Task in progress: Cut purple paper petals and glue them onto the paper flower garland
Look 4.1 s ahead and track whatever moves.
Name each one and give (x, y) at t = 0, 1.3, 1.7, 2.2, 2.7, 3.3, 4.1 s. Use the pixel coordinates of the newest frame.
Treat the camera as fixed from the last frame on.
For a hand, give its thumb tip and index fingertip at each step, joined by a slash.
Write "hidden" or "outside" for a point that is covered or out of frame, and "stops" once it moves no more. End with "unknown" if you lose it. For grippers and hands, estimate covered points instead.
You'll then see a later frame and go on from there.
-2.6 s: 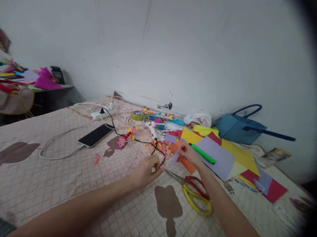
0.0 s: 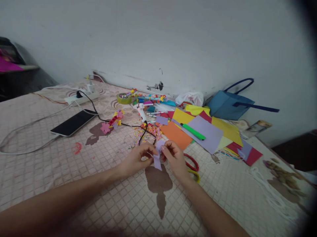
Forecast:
purple paper strip, folded small: (158, 154) (155, 148) (156, 150) (153, 153) (155, 151) stops
left hand: (155, 160)/(158, 157) (155, 153)/(151, 155) (156, 155)/(152, 156) (153, 147)/(156, 156) (153, 151)/(152, 151) (155, 155)/(150, 159) (156, 155)/(152, 160)
right hand: (162, 147)/(164, 151) (159, 149)/(160, 152) (159, 149)/(159, 155) (159, 151)/(157, 152) (157, 150)/(157, 155) (160, 147)/(157, 153) (159, 148)/(160, 153)

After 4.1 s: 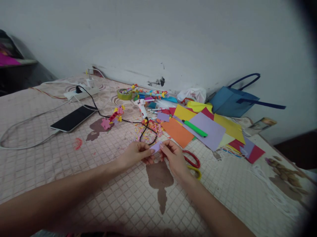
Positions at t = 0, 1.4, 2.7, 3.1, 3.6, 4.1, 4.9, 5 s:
scissors with red and yellow handles: (191, 164) (179, 161) (163, 156) (162, 156) (163, 156) (162, 156) (166, 155) (169, 150)
purple paper strip, folded small: (156, 147) (150, 144) (140, 129) stops
left hand: (157, 151)/(153, 156) (153, 143)/(148, 147) (143, 127)/(140, 132) stops
right hand: (161, 145)/(161, 150) (181, 156)/(184, 154) (158, 159)/(157, 164) (155, 158)/(158, 164) (154, 158)/(158, 165) (154, 159)/(158, 165) (157, 156)/(162, 159) (162, 152)/(167, 152)

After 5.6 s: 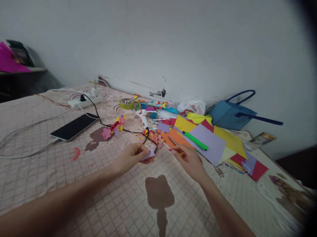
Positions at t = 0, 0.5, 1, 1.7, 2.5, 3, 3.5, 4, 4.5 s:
scissors with red and yellow handles: (177, 147) (185, 154) (185, 154) (185, 154) (185, 154) (185, 154) (185, 154) (185, 154) (181, 152)
purple paper strip, folded small: (149, 153) (151, 161) (154, 159) (154, 158) (152, 169) (159, 165) (165, 161) (155, 166) (151, 163)
left hand: (153, 151)/(148, 156) (155, 157)/(151, 162) (153, 158)/(154, 161) (153, 153)/(150, 160) (152, 162)/(148, 170) (149, 157)/(147, 165) (149, 161)/(151, 164) (156, 158)/(153, 164) (155, 157)/(150, 161)
right hand: (175, 152)/(173, 152) (154, 157)/(155, 162) (159, 156)/(161, 161) (162, 154)/(161, 162) (153, 168)/(154, 173) unknown

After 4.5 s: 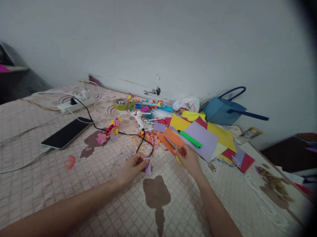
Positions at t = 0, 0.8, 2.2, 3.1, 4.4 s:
scissors with red and yellow handles: (177, 151) (180, 150) (156, 179) (157, 176) (172, 158)
purple paper strip, folded small: (148, 167) (148, 151) (139, 138) (144, 144) (143, 146)
left hand: (151, 160)/(147, 164) (153, 152)/(149, 157) (139, 140)/(142, 141) (144, 146)/(147, 148) (145, 146)/(146, 149)
right hand: (174, 152)/(177, 152) (173, 153)/(173, 154) (162, 169)/(148, 188) (165, 165)/(149, 186) (169, 155)/(166, 165)

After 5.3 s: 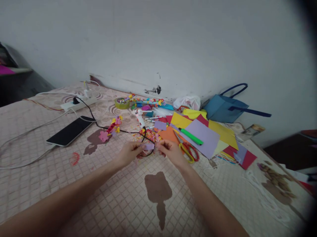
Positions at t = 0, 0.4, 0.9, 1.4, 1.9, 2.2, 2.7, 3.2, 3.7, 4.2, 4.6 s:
purple paper strip, folded small: (149, 146) (150, 151) (150, 153) (153, 153) (155, 155) (153, 154) stops
left hand: (148, 148)/(147, 152) (149, 151)/(150, 153) (150, 152)/(148, 152) (151, 153)/(149, 153) (154, 159)/(153, 159) (153, 155)/(151, 156) (154, 157)/(151, 151) (154, 155)/(151, 160) (154, 155)/(151, 160) (155, 157)/(151, 162) (155, 158)/(152, 163)
right hand: (158, 146)/(159, 148) (156, 150)/(157, 153) (173, 139)/(174, 139) (158, 149)/(159, 152) (158, 150)/(157, 156) (155, 154)/(156, 156) (154, 153)/(155, 157) (159, 149)/(155, 155) (154, 154)/(154, 158) (158, 151)/(155, 158) (155, 153)/(155, 158)

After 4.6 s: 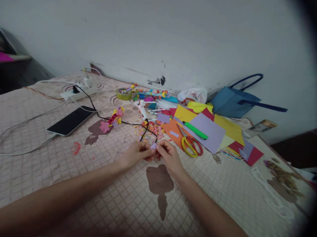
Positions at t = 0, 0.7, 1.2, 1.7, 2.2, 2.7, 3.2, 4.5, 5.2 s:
scissors with red and yellow handles: (187, 142) (187, 142) (187, 142) (187, 142) (186, 140) (184, 132) (162, 150) (150, 166) (151, 166)
purple paper strip, folded small: (154, 147) (154, 148) (154, 149) (151, 143) (146, 135) (144, 134) (152, 153) (141, 126) (141, 127)
left hand: (157, 151)/(154, 155) (155, 149)/(156, 144) (155, 148)/(153, 150) (154, 144)/(149, 147) (146, 133)/(143, 136) (145, 132)/(142, 135) (153, 153)/(152, 153) (140, 128)/(139, 128) (139, 128)/(139, 128)
right hand: (157, 145)/(157, 150) (156, 147)/(158, 151) (156, 148)/(157, 153) (161, 142)/(159, 147) (186, 143)/(192, 143) (186, 136)/(183, 136) (153, 153)/(161, 148) (159, 157)/(140, 175) (160, 156)/(141, 174)

